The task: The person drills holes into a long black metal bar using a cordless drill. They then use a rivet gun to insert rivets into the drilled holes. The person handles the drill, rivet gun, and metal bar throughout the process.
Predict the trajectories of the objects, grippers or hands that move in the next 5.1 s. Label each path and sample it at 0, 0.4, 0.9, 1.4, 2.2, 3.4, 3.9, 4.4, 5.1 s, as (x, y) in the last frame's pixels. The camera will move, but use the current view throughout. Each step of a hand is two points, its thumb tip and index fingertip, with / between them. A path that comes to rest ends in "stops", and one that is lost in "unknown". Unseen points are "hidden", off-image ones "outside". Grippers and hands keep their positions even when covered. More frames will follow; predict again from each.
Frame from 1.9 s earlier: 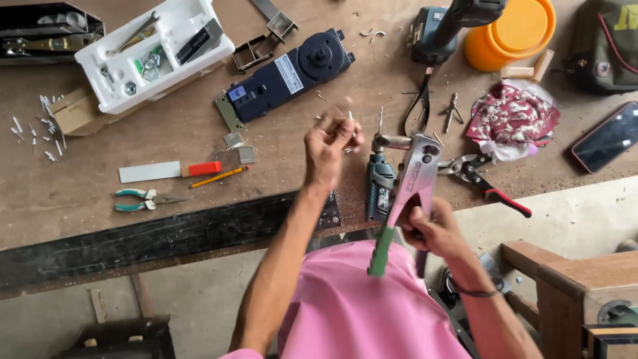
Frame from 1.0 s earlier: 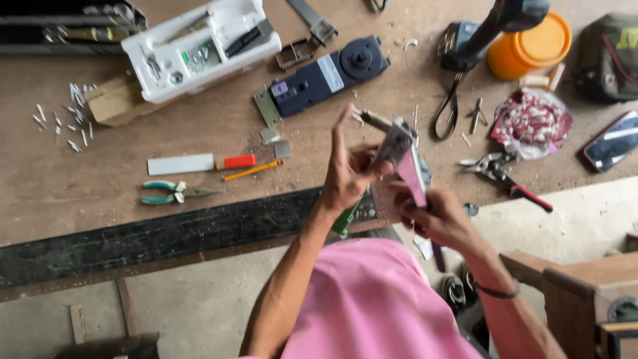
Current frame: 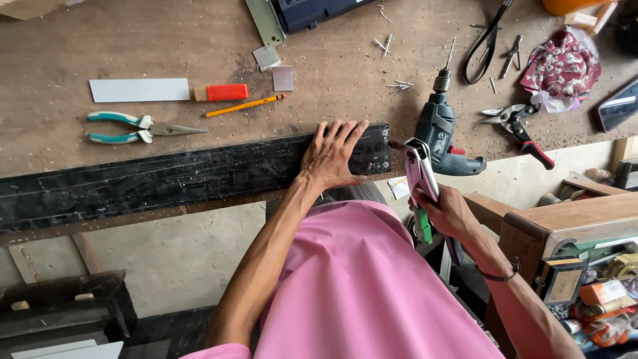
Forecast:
hand rivet gun with green handle: (424, 189) (431, 177) (434, 174) (430, 175) (443, 173) (479, 233) (503, 214) (447, 157) (455, 141)
silver blind rivet: (380, 45) (380, 45) (380, 45) (380, 45) (380, 45) (380, 45) (380, 46) (457, 107) (415, 70)
left hand: (362, 181)/(366, 123) (362, 179)/(365, 123) (360, 183)/(363, 127) (362, 179)/(365, 126) (370, 188)/(368, 123) (366, 95)/(371, 76) (382, 51)/(385, 49) (451, 94)/(448, 80) (449, 146)/(412, 64)
right hand: (410, 191)/(425, 206) (416, 191)/(436, 189) (434, 196)/(454, 192) (411, 189)/(436, 191) (442, 195)/(441, 185) (467, 247)/(479, 249) (495, 221)/(496, 238) (461, 163)/(447, 181) (451, 165)/(456, 181)

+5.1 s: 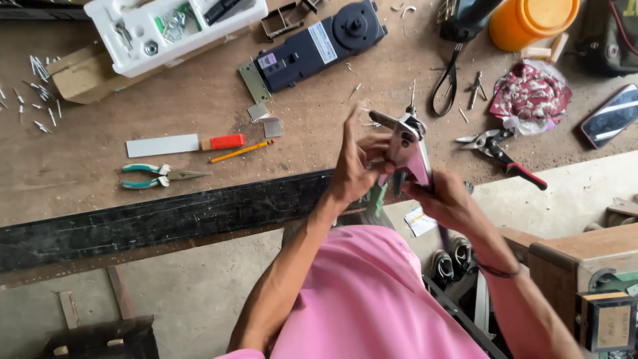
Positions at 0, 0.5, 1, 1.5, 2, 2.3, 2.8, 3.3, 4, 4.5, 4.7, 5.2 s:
hand rivet gun with green handle: (407, 165) (425, 207) (420, 231) (424, 223) (434, 222) (422, 218) (423, 217) (432, 220) (404, 225) (419, 227) (414, 219) (455, 271)
left hand: (401, 169)/(356, 105) (383, 204)/(362, 142) (360, 210)/(357, 162) (358, 210)/(356, 162) (369, 219)/(359, 162) (358, 210)/(354, 163) (356, 210)/(353, 163) (361, 210)/(358, 163) (357, 209)/(355, 161) (356, 211)/(354, 163) (356, 209)/(355, 162) (363, 212)/(356, 161)
right hand: (409, 186)/(417, 200) (419, 226)/(429, 225) (406, 240)/(420, 243) (409, 232)/(422, 230) (446, 244)/(443, 238) (398, 236)/(417, 228) (406, 230)/(424, 230) (422, 235)/(426, 215) (394, 237)/(407, 231) (421, 244)/(411, 213) (403, 231)/(415, 218) (448, 288)/(454, 261)

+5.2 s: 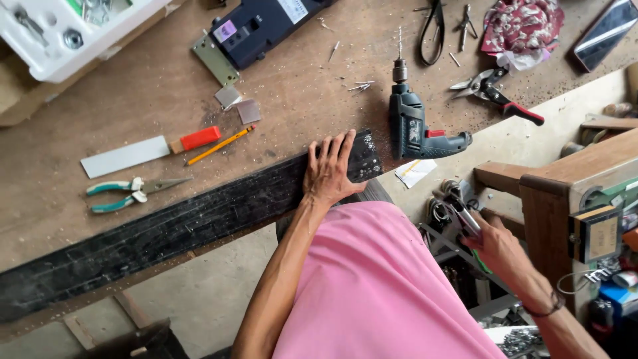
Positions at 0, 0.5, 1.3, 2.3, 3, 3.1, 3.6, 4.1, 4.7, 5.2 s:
hand rivet gun with green handle: (467, 221) (481, 114) (450, 83) stops
cordless drill driver with wrist strap: hidden hidden outside hidden (421, 198) (422, 195) (414, 191) stops
long black metal bar: (189, 223) (189, 223) (189, 223) (195, 220) (186, 224) (171, 233) (171, 233) (189, 222) (190, 219) (177, 231)
left hand: (367, 182)/(352, 129) (368, 179)/(361, 135) (374, 180)/(361, 134) (378, 178)/(356, 125) (377, 184)/(351, 132) (380, 180)/(351, 132) (375, 179)/(352, 130) (378, 180)/(353, 130) (369, 172)/(369, 165) (372, 173)/(376, 175)
right hand: (464, 240)/(466, 212) (490, 136)/(493, 103) (497, 51)/(533, 9) unknown

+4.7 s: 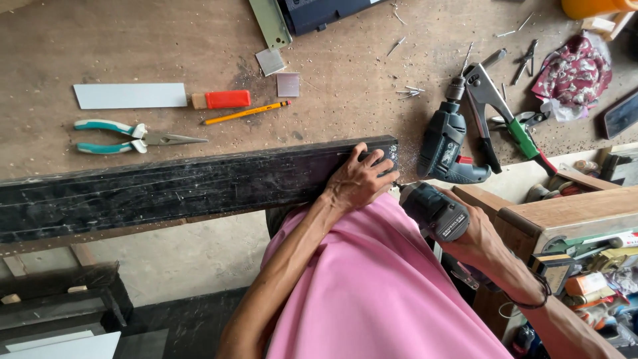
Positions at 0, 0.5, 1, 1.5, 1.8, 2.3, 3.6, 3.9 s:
cordless drill driver with wrist strap: (439, 214) (438, 215) (433, 213) (466, 213) (446, 184) (438, 179) (436, 173) (442, 159)
long black metal bar: (194, 187) (173, 197) (169, 197) (181, 193) (181, 193) (181, 193) (167, 192) (124, 205)
left hand: (391, 181)/(394, 174) (391, 181)/(394, 184) (394, 173)/(392, 182) (363, 134)/(361, 132) (343, 114)/(345, 109) (342, 115)/(344, 110) (388, 159)/(386, 148) (394, 153)/(396, 143)
right hand: (437, 240)/(427, 185) (404, 197)/(393, 154) (411, 203)/(399, 162) (451, 233)/(454, 191) (432, 203)/(440, 181) (430, 202)/(432, 162) (430, 203)/(433, 160) (442, 187)/(449, 167)

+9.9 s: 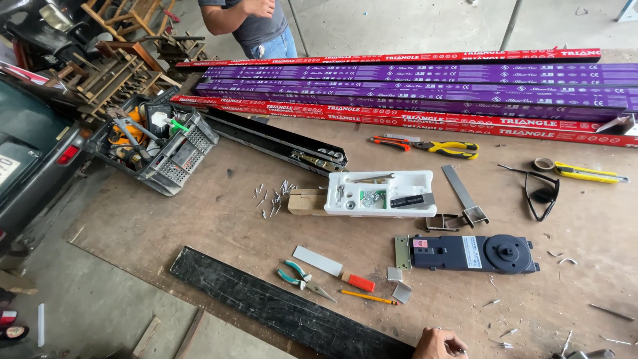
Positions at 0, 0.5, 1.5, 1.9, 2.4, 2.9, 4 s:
left hand: (462, 355)/(466, 351) (459, 352)/(464, 351) (461, 350)/(464, 345) (457, 344)/(457, 341) (457, 311)/(459, 310) (435, 316)/(446, 315) (438, 337)/(439, 338)

